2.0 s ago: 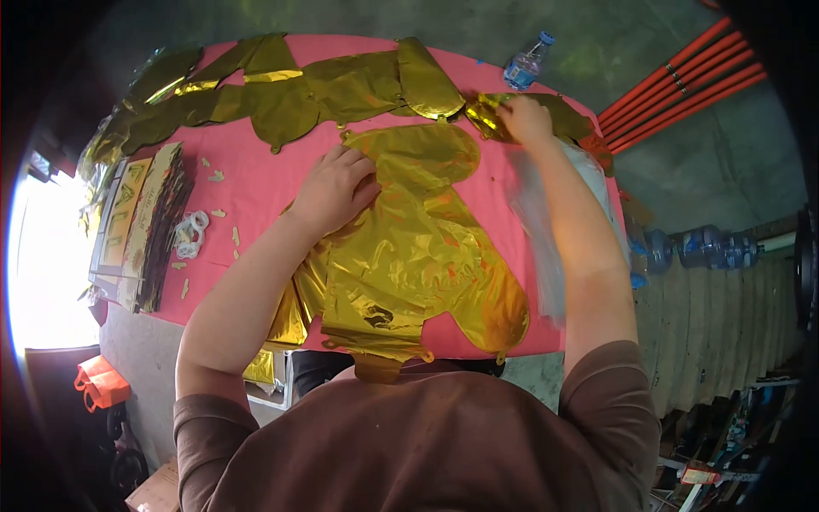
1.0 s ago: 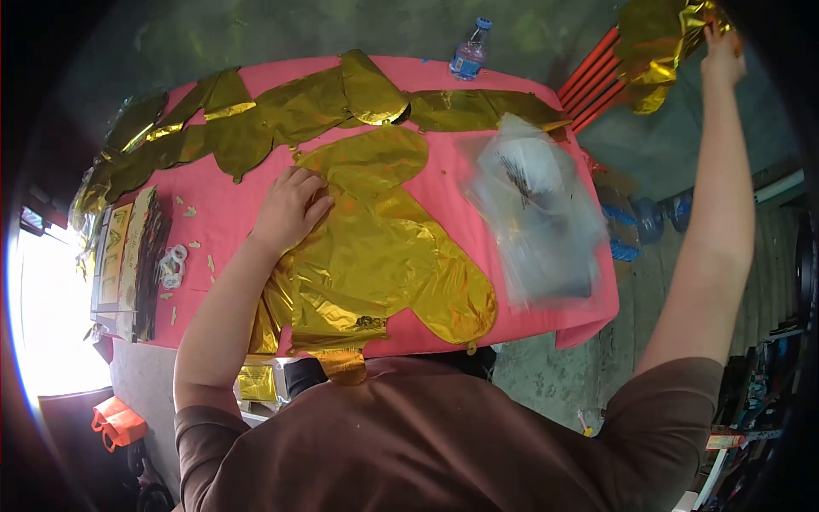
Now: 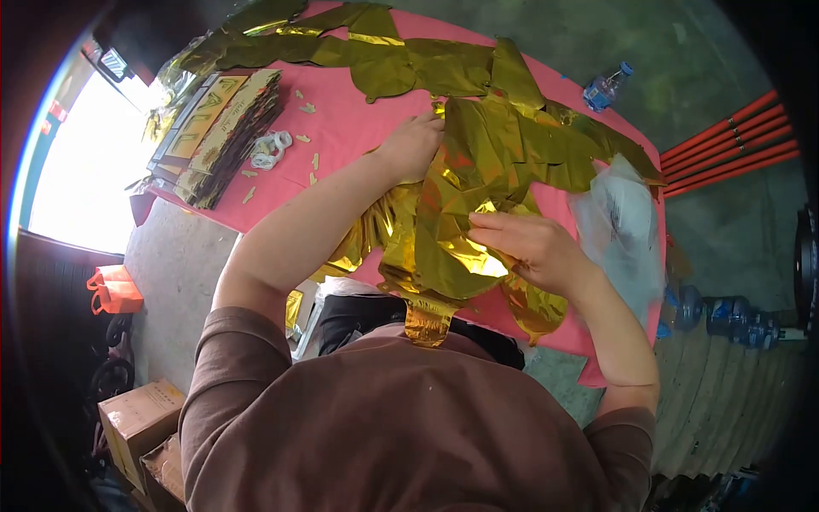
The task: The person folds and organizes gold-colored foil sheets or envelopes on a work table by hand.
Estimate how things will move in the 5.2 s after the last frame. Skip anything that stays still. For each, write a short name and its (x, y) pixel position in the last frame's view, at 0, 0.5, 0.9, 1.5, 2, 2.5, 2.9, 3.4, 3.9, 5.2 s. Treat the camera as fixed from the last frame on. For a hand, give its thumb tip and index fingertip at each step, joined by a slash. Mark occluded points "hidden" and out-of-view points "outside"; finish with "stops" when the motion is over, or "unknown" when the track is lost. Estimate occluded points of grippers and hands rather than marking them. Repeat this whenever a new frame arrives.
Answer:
gold foil letter balloon: (484, 192) (492, 207) (488, 230) (492, 229) (500, 226) (502, 225) (506, 227) (507, 235) (471, 209) (442, 236)
left hand: (428, 154)/(440, 142) (443, 154)/(449, 140) (450, 154)/(454, 140) (452, 156)/(454, 138) (452, 155)/(454, 139) (453, 156)/(454, 142) (453, 155)/(455, 141) (452, 153)/(453, 139) (438, 153)/(445, 142) (411, 171)/(424, 153)
right hand: (501, 249)/(478, 234) (530, 243)/(511, 213) (465, 189)/(490, 153) (491, 192)/(515, 160) (486, 151)/(502, 132) (501, 148)/(504, 133) (504, 151)/(505, 138) (526, 141)/(526, 134) (470, 111)/(462, 93) (440, 193)/(464, 147)

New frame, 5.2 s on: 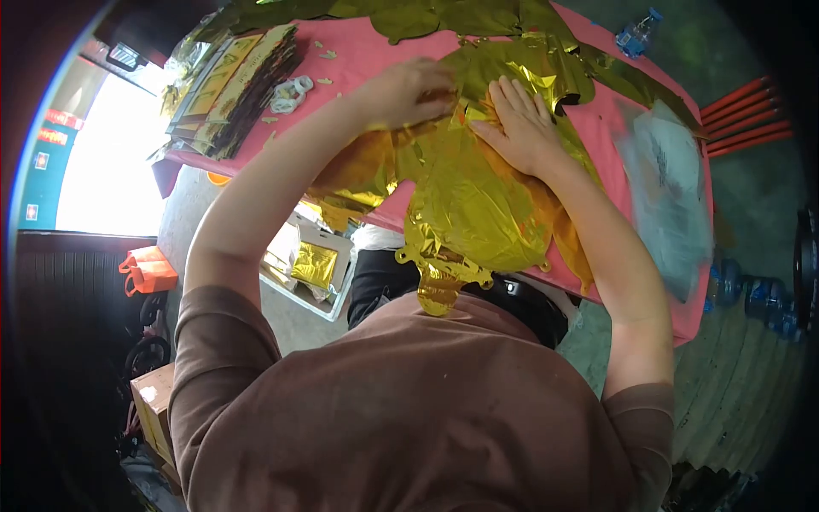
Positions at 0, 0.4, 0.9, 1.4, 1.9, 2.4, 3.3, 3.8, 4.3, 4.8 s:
gold foil letter balloon: (480, 173) (482, 166) (478, 169) (485, 168) (484, 174) (479, 166) (468, 173) (471, 159) (469, 164) (465, 159)
left hand: (441, 103)/(453, 85) (430, 133)/(443, 111) (428, 134)/(443, 111) (437, 159)/(442, 140) (435, 164)/(437, 148) (447, 64)/(454, 56) (424, 143)/(432, 126) (421, 143)/(429, 126) (418, 140)/(429, 122) (414, 137)/(429, 117)

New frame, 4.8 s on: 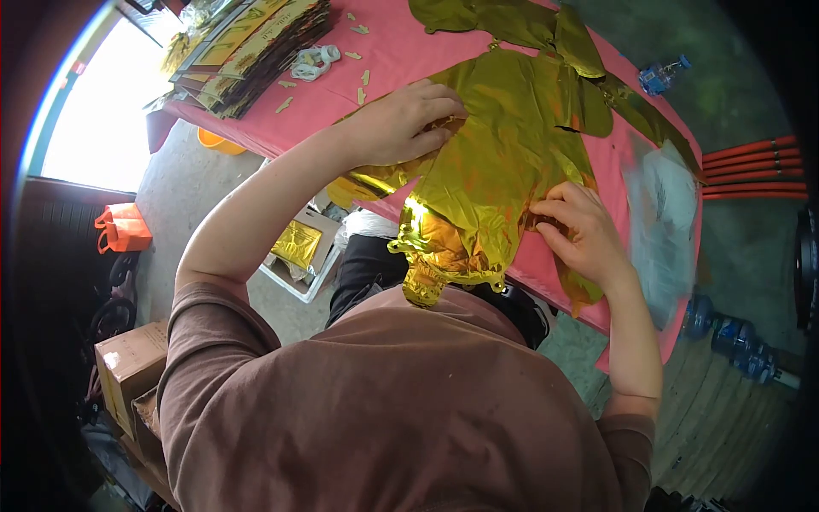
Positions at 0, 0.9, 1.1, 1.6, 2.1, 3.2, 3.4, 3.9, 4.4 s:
left hand: (442, 132)/(461, 115) (412, 149)/(421, 142) (418, 149)/(426, 142) (421, 130)/(430, 122) (470, 115)/(477, 91) (499, 110)/(501, 91) (538, 96)/(539, 83) (545, 95)/(550, 80) (544, 95)/(547, 80)

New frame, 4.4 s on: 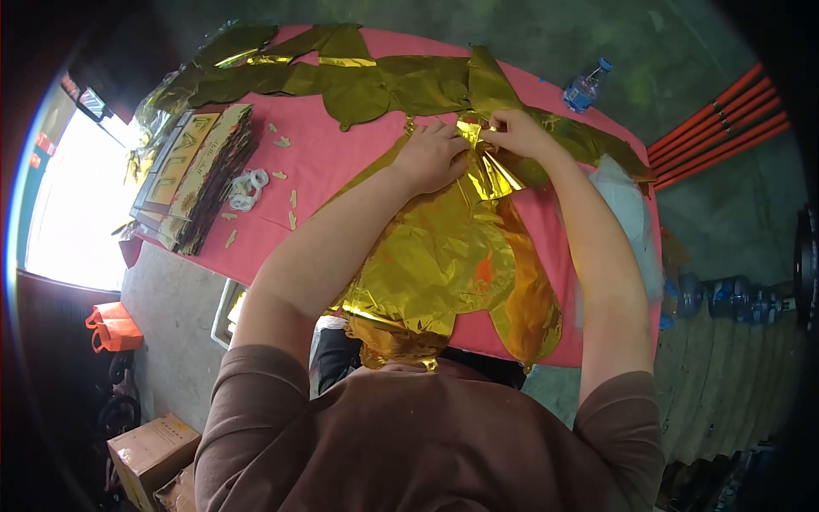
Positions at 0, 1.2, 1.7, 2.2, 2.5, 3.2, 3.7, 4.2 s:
gold foil letter balloon: (433, 233) (432, 233) (431, 235) (425, 237) (423, 240) (410, 247) (398, 262) (404, 265)
left hand: (463, 163)/(464, 146) (463, 162)/(462, 147) (464, 163)/(463, 149) (469, 183)/(459, 163) (468, 189)/(464, 156) (406, 172)/(406, 157) (355, 234)/(358, 213) (365, 240)/(366, 212)
right hand: (480, 140)/(498, 135) (498, 137)/(499, 123) (484, 135)/(486, 127) (481, 137)/(483, 132) (484, 137)/(486, 131) (463, 149)/(468, 126) (419, 254)/(412, 208) (421, 264)/(413, 219)

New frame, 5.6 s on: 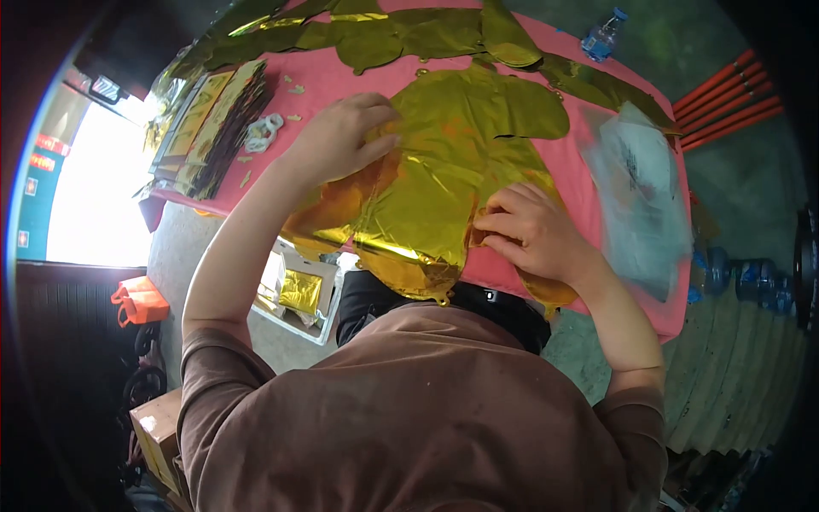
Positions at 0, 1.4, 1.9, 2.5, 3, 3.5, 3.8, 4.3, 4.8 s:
gold foil letter balloon: (435, 182) (442, 184) (406, 250) (407, 274) (406, 276) (405, 277) (413, 278) stops
large gold foil letter balloon: (518, 173) (524, 198) (437, 152) (424, 197) (420, 190) (417, 183) (422, 182) (418, 187) (404, 178)
left hand: (398, 141)/(396, 123) (483, 107)/(492, 98) (471, 105)/(481, 97) (471, 105)/(466, 100) (418, 28)/(424, 25) (489, 96)/(494, 84) (488, 99)/(493, 83) (474, 85)/(482, 65) (362, 142)/(338, 123)
right hand: (493, 241)/(486, 229) (538, 160)/(532, 141) (439, 196)/(407, 150) (460, 165)/(480, 122) unknown

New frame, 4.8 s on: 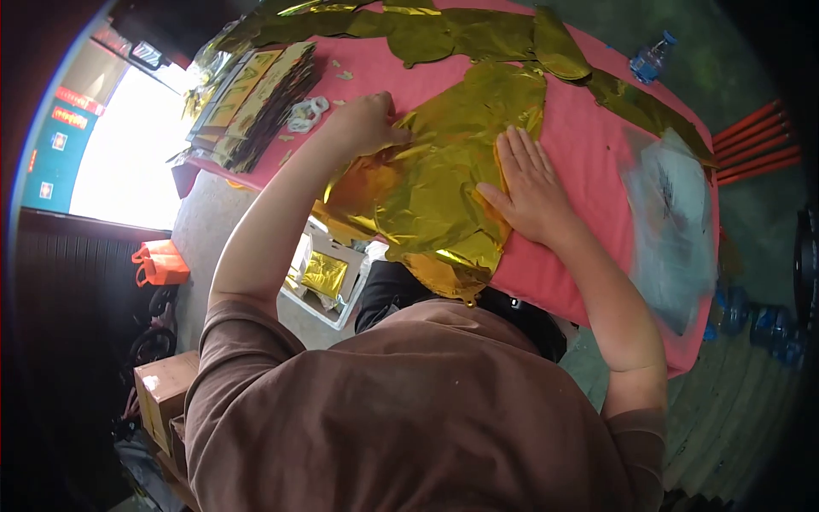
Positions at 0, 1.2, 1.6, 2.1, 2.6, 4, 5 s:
large gold foil letter balloon: (445, 177) (474, 175) (473, 173) (466, 189) (468, 188) (458, 206) (465, 197)
left hand: (406, 135)/(385, 114) (461, 241)/(440, 228) (477, 257)/(459, 243) (433, 193)/(445, 156) (436, 207)/(454, 160) (421, 249)/(429, 247) (419, 186)/(438, 169)
right hand: (481, 186)/(505, 135) (485, 198)/(505, 133) (494, 193)/(505, 133) (496, 194)/(504, 133) (484, 184)/(505, 134) unknown

